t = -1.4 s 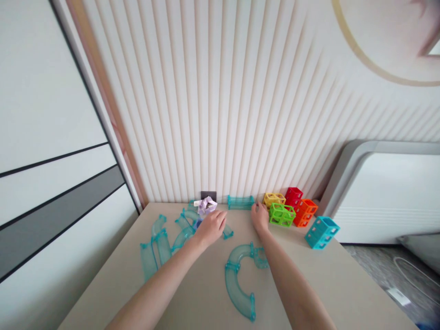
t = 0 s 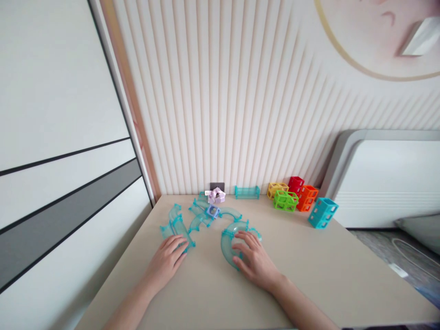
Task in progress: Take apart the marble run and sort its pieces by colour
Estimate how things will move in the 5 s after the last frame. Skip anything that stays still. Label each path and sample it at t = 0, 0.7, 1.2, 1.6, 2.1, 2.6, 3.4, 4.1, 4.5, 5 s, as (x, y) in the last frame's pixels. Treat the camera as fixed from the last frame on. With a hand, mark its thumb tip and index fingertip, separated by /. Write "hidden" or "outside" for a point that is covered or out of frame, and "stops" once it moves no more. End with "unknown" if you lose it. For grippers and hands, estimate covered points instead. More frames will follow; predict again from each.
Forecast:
straight translucent teal track: (178, 227) (181, 236) (189, 252) (199, 253) (208, 250) (225, 219) (250, 189) stops
left hand: (184, 252)/(189, 244) (181, 255)/(189, 237) (188, 263)/(191, 241) (187, 253)/(194, 245) (188, 253)/(195, 245) (211, 227)/(213, 217) (239, 187)/(238, 182) (236, 191)/(236, 186) (237, 190)/(239, 192) (237, 191)/(238, 191)
right hand: (235, 258)/(232, 250) (182, 276)/(180, 250) (199, 270)/(195, 271) (216, 269)/(201, 264) (227, 260)/(213, 252) (244, 217)/(241, 210) (263, 189)/(260, 185) (261, 190)/(259, 187) stops

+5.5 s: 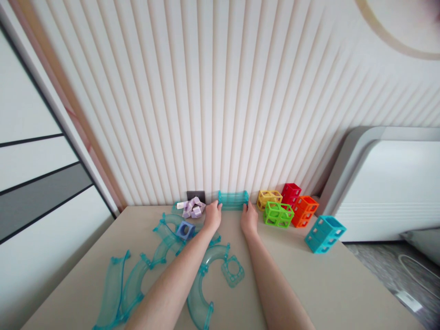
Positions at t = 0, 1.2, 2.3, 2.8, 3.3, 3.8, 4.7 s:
curved translucent teal track: (197, 302) (197, 302) (197, 302) (197, 302) (189, 307) (190, 307) (179, 309)
curved translucent teal track: (215, 251) (215, 251) (218, 250) (216, 251) (214, 249) (214, 249) (211, 242)
left hand: (220, 205)/(221, 209) (219, 198)/(219, 198) (205, 298)/(210, 269) (188, 273)/(206, 258) (186, 270)/(204, 256) (188, 268)/(203, 257) (191, 258)/(194, 249)
right hand: (246, 204)/(244, 199) (247, 212)/(247, 200) (222, 248)/(221, 242) (221, 254)/(220, 243) (220, 252)/(220, 244) stops

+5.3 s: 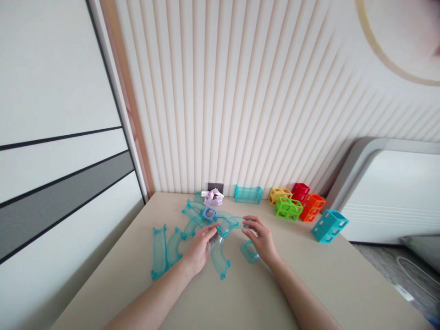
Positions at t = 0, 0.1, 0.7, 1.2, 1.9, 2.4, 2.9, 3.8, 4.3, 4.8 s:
curved translucent teal track: (218, 258) (218, 258) (214, 257) (215, 256) (214, 257) (214, 258) (215, 259) (223, 265) (226, 268) (226, 268)
left hand: (219, 228)/(220, 225) (219, 227)/(221, 225) (217, 226)/(219, 222) (219, 228)/(220, 222) (217, 227)/(218, 220) (218, 226)/(217, 220) (219, 228)/(219, 222) (221, 240)/(223, 240) (215, 247)/(220, 245) (176, 262)/(177, 240)

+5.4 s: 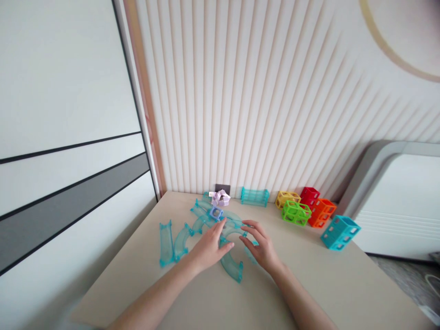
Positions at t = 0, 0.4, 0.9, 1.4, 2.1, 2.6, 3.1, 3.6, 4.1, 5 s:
curved translucent teal track: (230, 265) (230, 265) (226, 270) (220, 269) (235, 231) (232, 232) (231, 231) (230, 230) stops
curved translucent teal track: (232, 226) (224, 222) (222, 224) (221, 223) (228, 225) (229, 229) (230, 229) (229, 228) stops
left hand: (229, 242)/(228, 219) (221, 231)/(215, 211) (219, 231)/(215, 213) (217, 230)/(214, 214) (221, 241)/(222, 224) (223, 242)/(221, 227) (228, 242)/(221, 228) (226, 238)/(219, 227) stops
right hand: (243, 237)/(241, 228) (237, 239)/(227, 232) (232, 257)/(227, 252) (229, 263)/(222, 257) (242, 234)/(240, 224) (238, 236)/(237, 227) (238, 236)/(237, 227) (236, 238)/(238, 223) (237, 236)/(242, 216) (238, 234)/(243, 219)

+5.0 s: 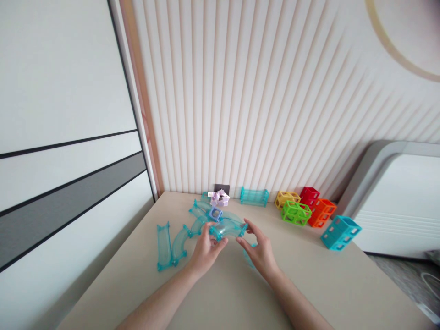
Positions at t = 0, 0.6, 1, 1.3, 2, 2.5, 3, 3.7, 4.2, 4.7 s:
curved translucent teal track: (229, 229) (229, 229) (229, 228) (230, 228) (260, 211) (258, 214) stops
curved translucent teal track: (229, 226) (229, 227) (229, 226) (230, 226) (260, 209) (258, 212) stops
left hand: (225, 237)/(218, 228) (224, 236)/(217, 224) (224, 236)/(217, 226) (225, 237)/(218, 227) (220, 232)/(221, 237) (220, 233)/(219, 240) (222, 234)/(220, 242) (222, 234)/(222, 238) stops
right hand: (238, 236)/(243, 220) (239, 234)/(245, 217) (240, 234)/(247, 214) (241, 233)/(248, 213) (264, 217)/(273, 210) (263, 218)/(267, 214) (263, 219)/(267, 213) (262, 219)/(267, 212) (262, 221)/(268, 213) (263, 220)/(267, 216)

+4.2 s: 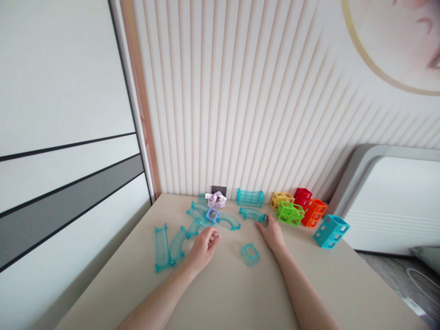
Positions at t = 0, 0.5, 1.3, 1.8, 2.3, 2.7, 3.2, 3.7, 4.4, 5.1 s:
curved translucent teal track: (176, 244) (176, 244) (176, 244) (176, 244) (176, 245) (179, 243) (180, 244) (185, 238) (243, 213) (229, 226)
left hand: (219, 235)/(219, 237) (221, 236)/(220, 237) (203, 249)/(205, 243) (172, 263)/(175, 254) (173, 260)/(178, 255) (175, 249)/(177, 240) (175, 245)/(178, 239) (181, 242)/(185, 233) (236, 236)/(237, 219) (227, 232)/(228, 221)
right hand: (257, 222)/(263, 213) (259, 220)/(263, 217) (260, 222)/(263, 217) (258, 222)/(256, 216) (258, 222)/(254, 220) (258, 222)/(254, 221) (198, 264)/(190, 245) (199, 260)/(197, 238) (242, 225)/(246, 223) (226, 233)/(225, 231)

